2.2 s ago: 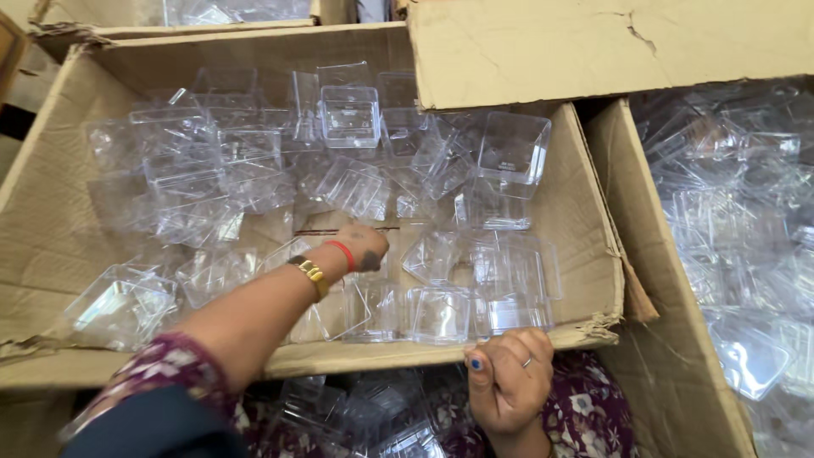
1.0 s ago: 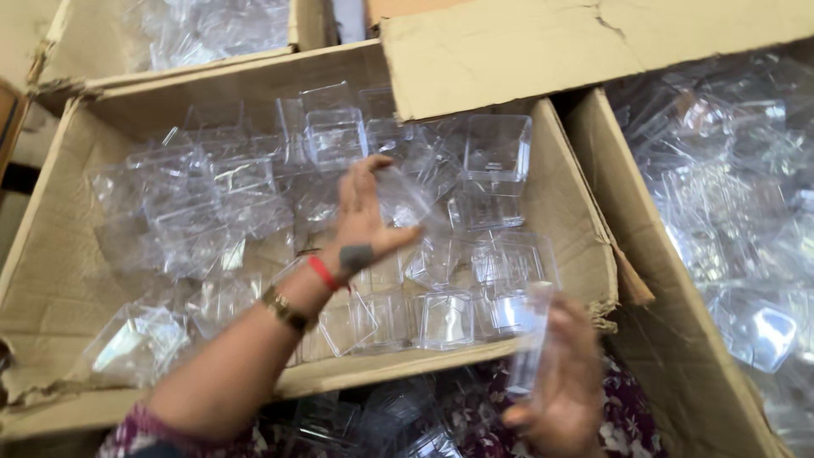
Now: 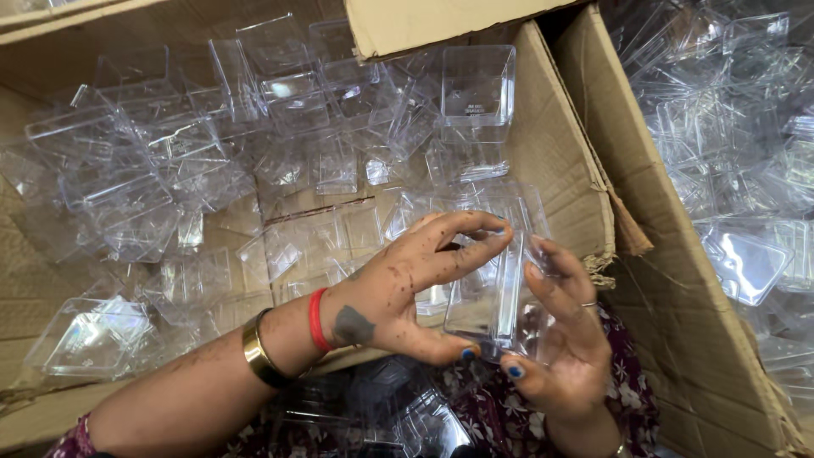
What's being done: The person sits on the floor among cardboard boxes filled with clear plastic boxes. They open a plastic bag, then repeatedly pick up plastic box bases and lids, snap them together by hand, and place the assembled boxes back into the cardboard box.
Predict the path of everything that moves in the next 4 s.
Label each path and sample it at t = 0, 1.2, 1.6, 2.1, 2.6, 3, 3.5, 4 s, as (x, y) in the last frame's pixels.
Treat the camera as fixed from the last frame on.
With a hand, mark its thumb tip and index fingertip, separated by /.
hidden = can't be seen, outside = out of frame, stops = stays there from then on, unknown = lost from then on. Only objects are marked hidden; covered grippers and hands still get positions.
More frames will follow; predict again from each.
clear plastic lid: (515, 295) (524, 291) (510, 312) (497, 276) (374, 426) outside outside outside
clear plastic box base: (481, 290) (485, 285) (489, 296) (475, 273) (369, 445) outside outside outside
left hand: (465, 358)/(503, 241) (476, 355)/(516, 255) (467, 305)/(480, 222) (462, 322)/(446, 218) outside/(321, 343) outside outside outside/(250, 452)
right hand: (511, 364)/(530, 275) (519, 355)/(525, 270) (454, 345)/(523, 269) (466, 317)/(533, 244) (413, 408)/(409, 431) outside/(391, 438) outside outside/(377, 455)

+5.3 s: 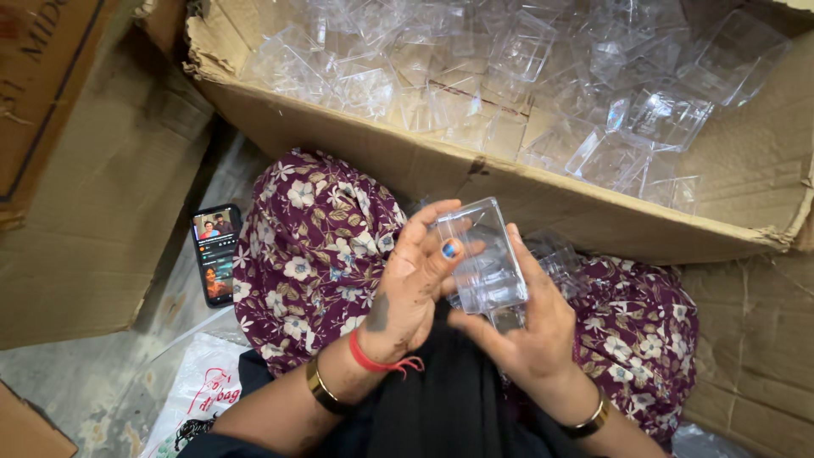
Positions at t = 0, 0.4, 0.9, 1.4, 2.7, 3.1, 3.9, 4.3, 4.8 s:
clear plastic lid: (486, 261) (489, 253) (498, 286) (492, 281) hidden hidden hidden hidden hidden
clear plastic box base: (481, 258) (481, 258) (490, 279) (485, 276) hidden hidden hidden hidden hidden
clear plastic lid: hidden hidden hidden hidden hidden hidden (440, 61) (466, 81) (396, 19)
left hand: (455, 249)/(453, 207) (489, 320)/(452, 207) (483, 348)/(496, 268) (487, 323)/(482, 241) (453, 104)/(445, 74) (465, 54)/(450, 25) (451, 41)/(427, 2) (469, 78)/(451, 19) (393, 31)/outside
right hand: (456, 322)/(517, 239) (466, 309)/(510, 240) (512, 353)/(519, 243) (458, 344)/(513, 236) (617, 215)/(636, 183) (609, 149)/(617, 142) (476, 53)/(460, 62) (492, 159)/(485, 130) (523, 8)/outside

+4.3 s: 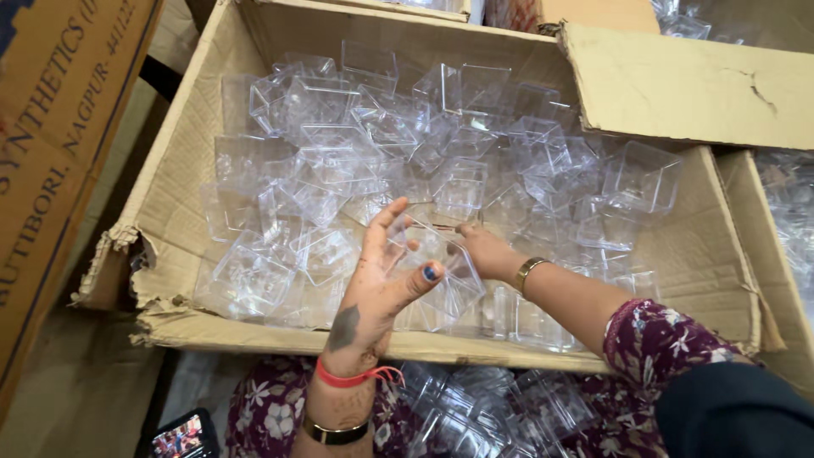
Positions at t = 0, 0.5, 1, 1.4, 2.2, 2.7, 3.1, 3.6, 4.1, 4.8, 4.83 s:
clear plastic lid: (430, 265) (350, 221) (383, 251) (404, 252) (387, 259) (413, 261) outside hidden hidden hidden hidden
clear plastic box base: hidden (437, 200) (432, 259) (440, 256) (422, 262) (435, 263) outside hidden hidden hidden hidden
clear plastic lid: hidden hidden hidden hidden hidden hidden (453, 206) (408, 227) (359, 240) (369, 241) (370, 241)
left hand: (435, 273)/(400, 202) (351, 244)/(314, 193) (416, 293)/(369, 195) (440, 313)/(382, 193) (432, 319)/(399, 217) (403, 274)/(395, 209) outside (396, 246)/(379, 202) (345, 239)/(330, 196) (358, 223)/(340, 198) (357, 223)/(340, 198)
right hand: (461, 270)/(447, 244) (468, 206)/(463, 173) (439, 303)/(410, 227) (459, 298)/(426, 222) (438, 317)/(411, 239) (432, 304)/(437, 225) (449, 216)/(451, 191) (451, 229)/(446, 227) (430, 249)/(424, 215) (449, 297)/(420, 268) (449, 295)/(424, 268)

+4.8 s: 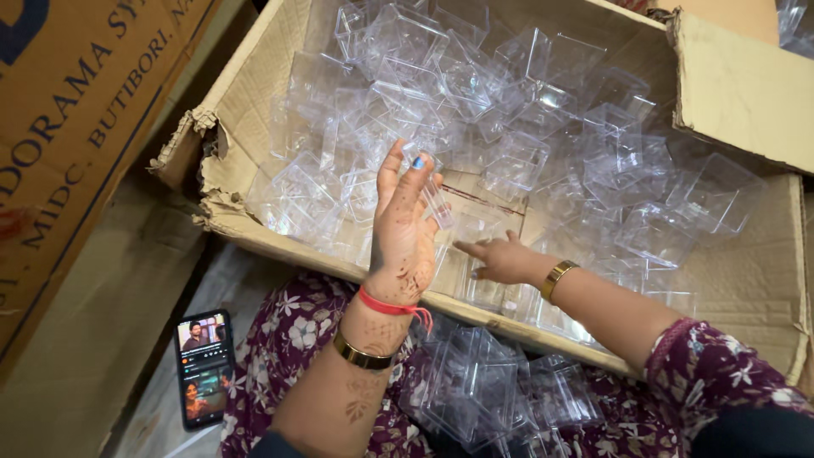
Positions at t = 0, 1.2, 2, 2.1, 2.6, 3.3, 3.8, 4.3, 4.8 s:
clear plastic lid: (421, 191) (454, 191) (483, 214) (483, 214) (490, 215) (481, 210) hidden hidden hidden
clear plastic box base: hidden (485, 197) (518, 205) (518, 205) (517, 210) (489, 197) hidden hidden hidden
clear plastic lid: hidden hidden hidden hidden hidden hidden (500, 287) (489, 283) (486, 221)
left hand: (417, 167)/(400, 142) (457, 191)/(453, 145) (498, 248)/(469, 159) (499, 248)/(469, 159) (502, 253)/(487, 171) (468, 215)/(463, 173) outside/(534, 450) (431, 182)/(441, 171) (461, 200)/(435, 146)
right hand: (472, 272)/(454, 239) (504, 225)/(494, 143) (562, 229)/(518, 168) (561, 230)/(517, 169) (542, 233)/(506, 175) (528, 256)/(496, 185) (482, 260)/(481, 236) (510, 261)/(506, 259) (529, 204)/(522, 190)

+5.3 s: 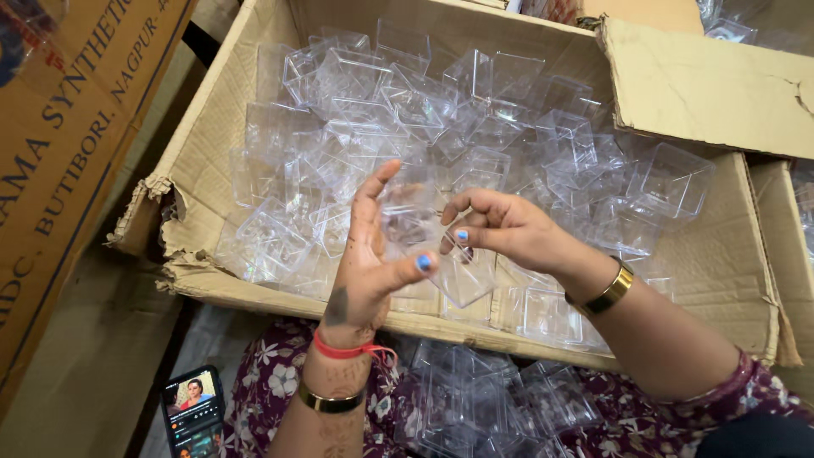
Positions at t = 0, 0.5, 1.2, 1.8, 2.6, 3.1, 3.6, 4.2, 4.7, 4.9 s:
clear plastic lid: (413, 216) (363, 215) (336, 207) (413, 268) hidden hidden hidden hidden hidden hidden
clear plastic box base: (481, 174) (482, 180) (461, 228) (484, 329) hidden hidden hidden hidden hidden hidden
large open cardboard box with torn corners: (458, 184) (458, 184) (458, 184) (458, 184) (458, 184) (458, 184) (466, 194) (477, 189) (466, 187) (454, 185)
left hand: (436, 265)/(392, 164) (384, 266)/(346, 164) (283, 209)/(315, 165) (387, 258)/(401, 230) unknown
right hand: (461, 234)/(445, 220) (507, 184)/(503, 174) (490, 201)/(484, 187) (496, 294)/(484, 271) outside outside outside (483, 429)/(481, 368) (510, 432)/(511, 384) (624, 336)/(605, 314)

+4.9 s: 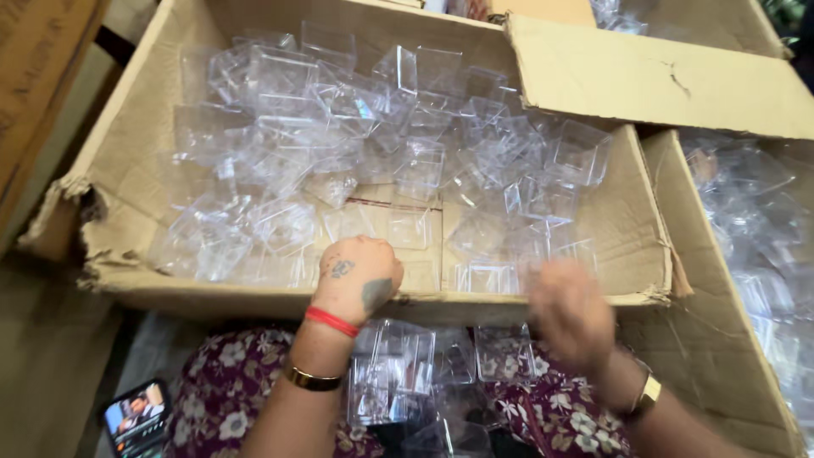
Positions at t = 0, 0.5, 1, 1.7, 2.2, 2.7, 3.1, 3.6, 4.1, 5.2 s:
left hand: (394, 259)/(381, 270) (384, 260)/(385, 251) (356, 303)/(364, 293) (413, 341)/(416, 326) (419, 300)/(420, 289) (415, 322)/(415, 315) (412, 329)/(413, 323) (422, 333)/(425, 329) (382, 341)/(388, 336) (339, 230)/(324, 212)
right hand: (543, 293)/(527, 276) (501, 376)/(497, 357) (431, 338)/(431, 299) (451, 359)/(456, 329) (450, 371)/(456, 345) (450, 391)/(459, 361) (449, 395)/(457, 369) (448, 398)/(456, 378) (452, 384)/(453, 372) (432, 286)/(428, 262)

